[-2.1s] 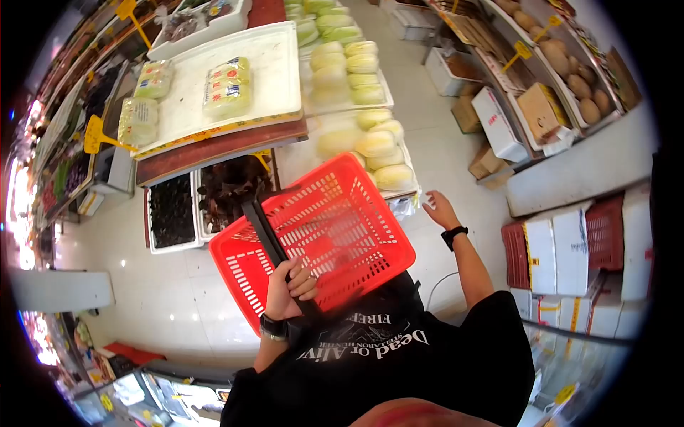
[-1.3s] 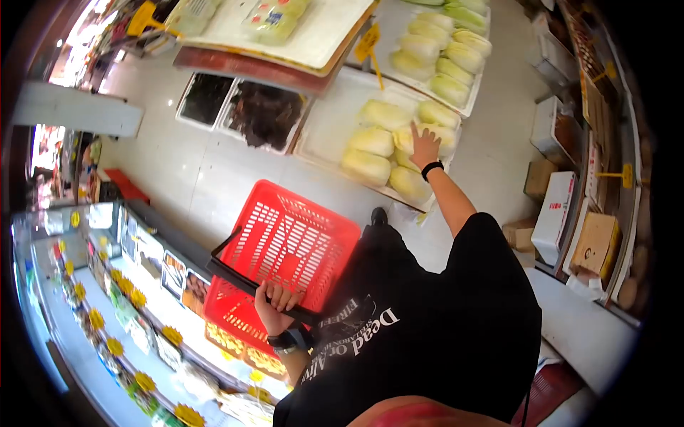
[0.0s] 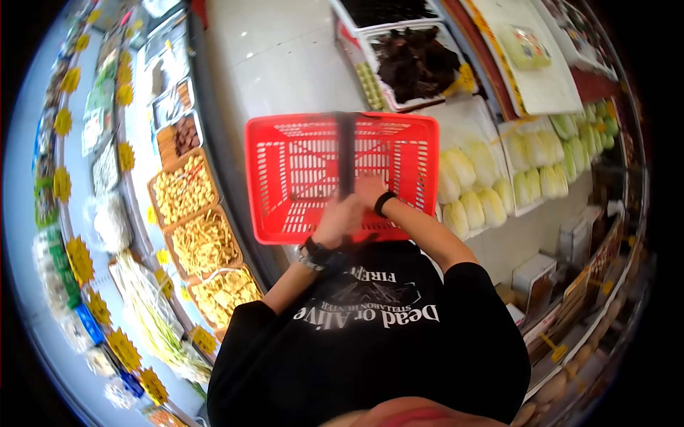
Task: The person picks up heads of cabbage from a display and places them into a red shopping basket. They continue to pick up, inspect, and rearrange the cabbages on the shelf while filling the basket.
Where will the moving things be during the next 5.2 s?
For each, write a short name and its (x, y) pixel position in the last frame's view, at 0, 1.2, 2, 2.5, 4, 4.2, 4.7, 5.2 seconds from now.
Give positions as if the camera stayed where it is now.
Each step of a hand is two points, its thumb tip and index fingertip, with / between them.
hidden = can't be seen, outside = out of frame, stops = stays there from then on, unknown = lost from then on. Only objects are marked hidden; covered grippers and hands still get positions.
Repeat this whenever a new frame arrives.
red shopping basket: (342, 177) (325, 191) (357, 230) (357, 253) (312, 242) (300, 243) (285, 228) (270, 220)
pale napa cabbage: hidden (355, 194) (394, 230) (394, 251) hidden hidden (291, 241) (281, 235)
pale napa cabbage: (492, 206) (492, 206) (488, 199) (487, 199) (326, 202) (324, 207) (317, 202) (314, 192)
left hand: (359, 194)/(350, 210) (314, 188)/(311, 205) (371, 233)/(373, 249) (369, 247)/(371, 267) (338, 243)/(334, 261) (329, 249)/(323, 265) (321, 238)/(313, 253) (322, 244)/(320, 253)
right hand: (356, 202)/(354, 179) (463, 200)/(471, 192) (488, 218)/(500, 194) (488, 221)/(501, 197) (336, 210)/(321, 185) (331, 212)/(315, 187) (327, 214)/(317, 196) (317, 191)/(318, 184)

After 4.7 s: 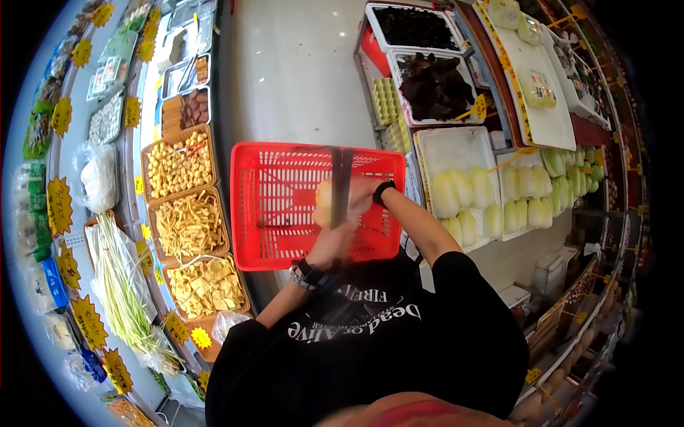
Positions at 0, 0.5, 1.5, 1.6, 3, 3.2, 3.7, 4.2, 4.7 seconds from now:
red shopping basket: (317, 205) (299, 196) (321, 202) (334, 202) (400, 207) (397, 206) (383, 203) (371, 207) (384, 211)
pale napa cabbage: (326, 217) (314, 211) (350, 215) (362, 216) (420, 220) (418, 219) (411, 221) (409, 224) (407, 227)
pale napa cabbage: (332, 194) (326, 185) (354, 185) (371, 186) (448, 196) (446, 194) (433, 188) (421, 186) (431, 193)
pale napa cabbage: (467, 227) (467, 227) (467, 227) (467, 227) (477, 229) (488, 231) (389, 205) (368, 203) (398, 211)
left hand: (353, 220)/(343, 234) (352, 227)/(348, 236) (340, 217)/(331, 230) (343, 210)/(335, 224) (400, 221)/(395, 236) (397, 216)/(394, 230) (395, 214)/(389, 228) (389, 217)/(385, 231) (385, 218)/(380, 233)
right hand: (344, 206)/(333, 188) (337, 182)/(336, 177) (387, 200)/(388, 190) (430, 210)/(435, 202) (476, 232)/(485, 230) (493, 233)/(491, 230) (397, 221)/(399, 189) (371, 216)/(369, 187) (453, 226)/(473, 219)

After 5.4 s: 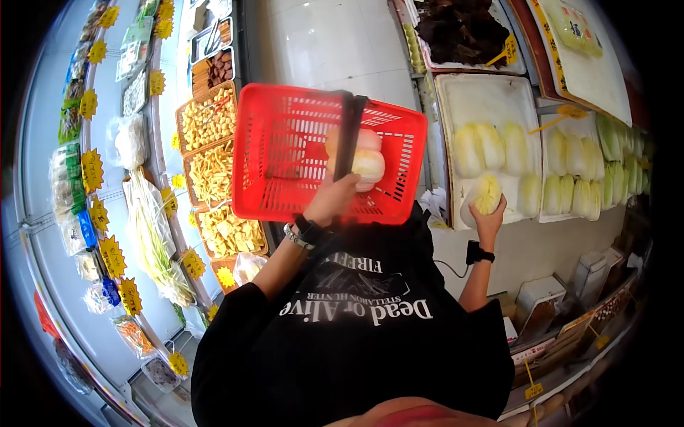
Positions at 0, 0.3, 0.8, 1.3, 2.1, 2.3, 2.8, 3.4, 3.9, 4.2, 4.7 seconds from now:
red shopping basket: (329, 156) (338, 155) (336, 153) (341, 157) (354, 170) (354, 170) (351, 180) (353, 184) (346, 185) (342, 182) (333, 186)
pale napa cabbage: (358, 141) hidden hidden hidden (385, 147) (384, 147) (376, 153) (381, 157) hidden hidden hidden
pale napa cabbage: (362, 165) (367, 177) hidden hidden (392, 176) (393, 179) (387, 182) (390, 182) (380, 185) (374, 186) (365, 188)
pale napa cabbage: (486, 196) (393, 146) (302, 116) (317, 126) (332, 155) (331, 158) (324, 168) (327, 167) (317, 169) (314, 163) (305, 172)
pale napa cabbage: (467, 151) (467, 151) (467, 151) (467, 151) (467, 151) (468, 147) (468, 148) (468, 156) (372, 173) (325, 184) (326, 195)
left hand: (357, 174)/(346, 189) (371, 176)/(358, 191) (381, 199)/(371, 216) (373, 195)/(365, 213) (351, 184)/(345, 202) (353, 182)/(347, 200) (356, 190)/(351, 208) (370, 189)/(364, 207) (385, 186)/(374, 209) (383, 186)/(381, 203) (379, 190)/(377, 211)
right hand: (471, 202)/(498, 189) (388, 166)/(405, 125) (307, 129)/(298, 103) (316, 133)/(314, 117) (462, 165)/(486, 153) (459, 166)/(486, 155) (461, 167)/(483, 159) (483, 182)/(474, 161) (391, 203)/(386, 168) (342, 205)/(337, 170) (331, 212)/(323, 180)

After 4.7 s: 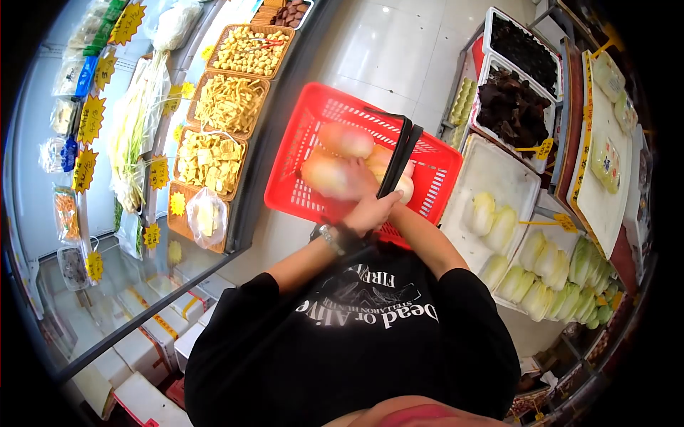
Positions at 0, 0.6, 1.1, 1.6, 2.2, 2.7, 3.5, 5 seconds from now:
red shopping basket: (361, 167) (366, 165) (392, 176) (402, 180) (413, 184) (400, 182) (409, 180) (395, 177)
pale napa cabbage: hidden hidden (432, 168) (438, 175) (444, 182) (433, 175) hidden hidden
pale napa cabbage: (393, 184) (396, 182) (424, 191) (428, 196) (432, 202) (424, 195) (426, 203) (416, 195)
pale napa cabbage: (345, 140) (348, 139) (385, 143) (396, 150) (409, 159) (393, 152) (404, 152) (381, 142)
pale napa cabbage: (331, 175) (336, 172) (344, 164) (360, 171) (390, 185) (379, 180) (388, 178) (371, 173)
pale napa cabbage: (482, 213) (482, 213) (482, 213) (482, 213) (477, 207) (482, 207) (418, 168) (397, 154)
right hand: (331, 192)/(340, 159) (337, 182)/(341, 158) (351, 168)/(359, 157) (452, 194)/(452, 185) (469, 216)/(494, 217) (472, 218)/(494, 221) (426, 189)/(443, 159) (405, 170)/(424, 152)

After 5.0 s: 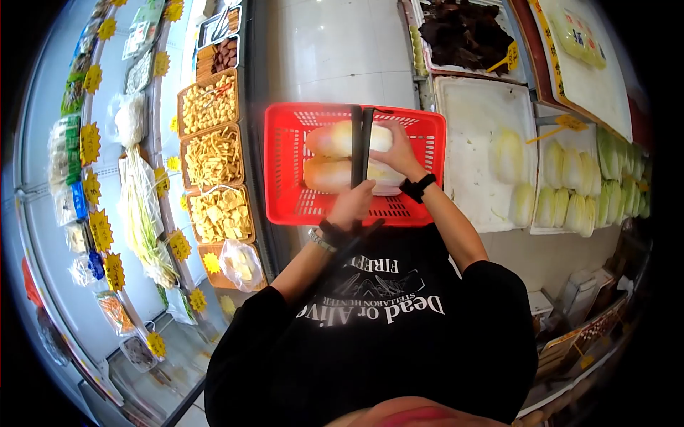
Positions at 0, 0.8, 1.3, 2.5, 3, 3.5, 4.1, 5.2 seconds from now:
red shopping basket: (354, 165) (362, 164) (369, 164) (367, 169) (361, 171) (365, 170) (371, 167) (360, 176)
pale napa cabbage: (384, 173) (400, 164) (399, 171) (396, 183) (392, 179) (392, 176) (396, 174) (389, 181)
pale napa cabbage: (324, 141) (337, 136) (362, 141) (347, 141) (339, 141) (342, 141) hidden hidden
pale napa cabbage: (328, 174) (352, 177) (366, 179) (343, 185) (338, 186) (339, 185) (365, 185) (359, 193)
pale napa cabbage: (360, 139) (329, 163) (339, 163) (339, 165) (332, 166) (335, 165) (339, 167) (331, 177)
pale napa cabbage: (508, 155) (508, 155) (509, 152) (385, 152) (379, 147) (383, 142) (384, 141) (376, 147)
pale napa cabbage: (522, 204) (522, 204) (522, 204) (522, 204) (522, 204) (522, 204) (524, 197) (513, 191)
left hand: (372, 182)/(361, 196) (368, 182)/(361, 198) (362, 186)/(352, 201) (371, 191)/(360, 205) (371, 191)/(360, 205) (372, 190)/(361, 205) (352, 189)/(345, 204) (350, 195)/(340, 210)
right hand: (369, 152)/(380, 125) (346, 160)/(351, 149) (502, 163)/(529, 159) (401, 171)/(401, 137) (389, 166)/(388, 127) (401, 140)/(405, 133) (516, 204)/(534, 204) (502, 197)/(517, 193)

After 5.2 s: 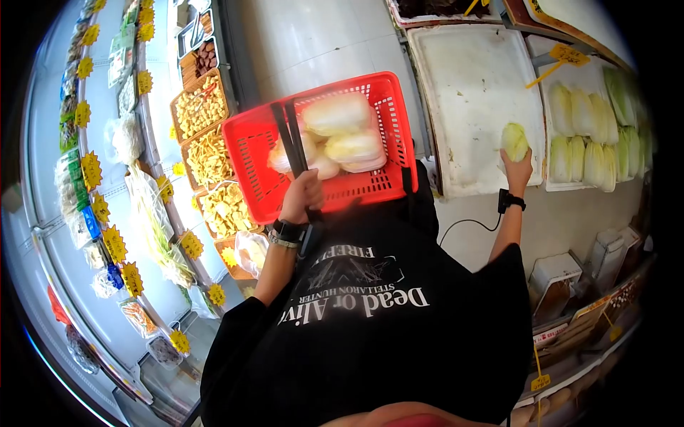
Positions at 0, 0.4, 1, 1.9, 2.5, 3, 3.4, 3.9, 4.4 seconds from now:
red shopping basket: (320, 147) (325, 152) (321, 168) (326, 246) (467, 288) (510, 232) (500, 203) (516, 200) (535, 195)
pale napa cabbage: (354, 147) (353, 149) (353, 169) (350, 274) (483, 315) (523, 279) (527, 240) (540, 230) (555, 215)
pale napa cabbage: (291, 155) (293, 156) (294, 174) (288, 260) (444, 305) (491, 243) (495, 198) (508, 195) (532, 196)
pale napa cabbage: (336, 114) (343, 117) (340, 136) (342, 243) (503, 295) (547, 252) (545, 212) (554, 198) (564, 183)
pale napa cabbage: (515, 142) (357, 170) (350, 192) (338, 291) (459, 334) (498, 295) (505, 256) (522, 250) (542, 238)
left hand: (313, 169)/(304, 187) (321, 172)/(312, 188) (317, 185)/(308, 202) (307, 258)/(297, 271) (452, 304)/(434, 314) (518, 246)/(502, 252) (518, 225)/(504, 230) (522, 209)/(511, 220) (537, 192)/(531, 207)
right hand: (503, 150)/(521, 144) (371, 176)/(365, 152) (374, 189)/(375, 166) (403, 260)/(407, 250) (500, 300)/(497, 293) (534, 266)/(533, 258) (531, 246)/(529, 241) (543, 240)/(541, 235) (552, 221)/(547, 213)

